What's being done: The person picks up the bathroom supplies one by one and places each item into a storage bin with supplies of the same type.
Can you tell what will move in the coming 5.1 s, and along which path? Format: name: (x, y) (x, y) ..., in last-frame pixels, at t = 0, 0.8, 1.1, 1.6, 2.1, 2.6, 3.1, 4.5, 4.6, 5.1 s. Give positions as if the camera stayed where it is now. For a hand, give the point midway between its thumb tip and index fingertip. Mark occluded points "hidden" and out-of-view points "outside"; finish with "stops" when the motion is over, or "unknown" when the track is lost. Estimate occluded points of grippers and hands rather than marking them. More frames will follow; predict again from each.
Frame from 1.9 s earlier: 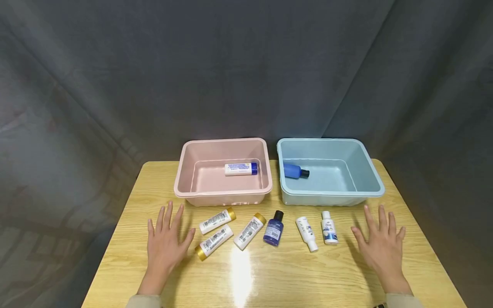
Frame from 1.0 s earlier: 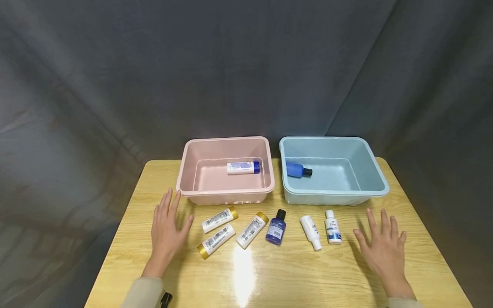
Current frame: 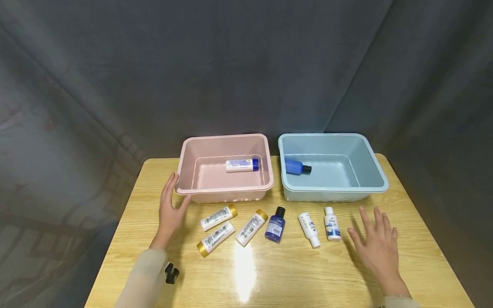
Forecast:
right hand: (362, 219) (348, 224) (336, 226) (315, 225) (292, 226) (269, 228) (253, 230) (247, 235) stops

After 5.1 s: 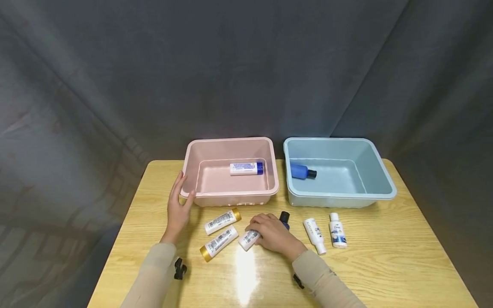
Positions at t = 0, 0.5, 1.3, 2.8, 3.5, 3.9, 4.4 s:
white bottle with gold cap: (255, 233) (254, 232) (254, 230) (252, 207) (246, 191) (245, 186) (246, 180)
right hand: (252, 239) (250, 237) (249, 235) (251, 210) (245, 193) (244, 187) (244, 181)

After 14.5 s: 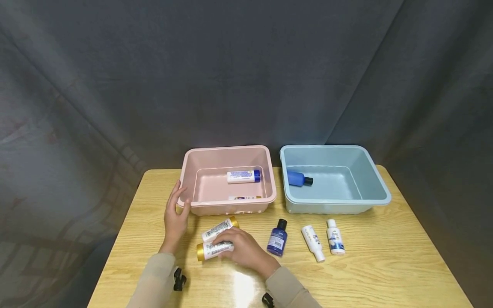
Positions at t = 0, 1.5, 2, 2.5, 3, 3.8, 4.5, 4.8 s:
white bottle with gold cap: (217, 248) (223, 235) (225, 231) (227, 223) (229, 217) (234, 205) (238, 193) (240, 188)
right hand: (216, 254) (223, 241) (226, 236) (228, 230) (230, 223) (236, 210) (241, 198) (243, 192)

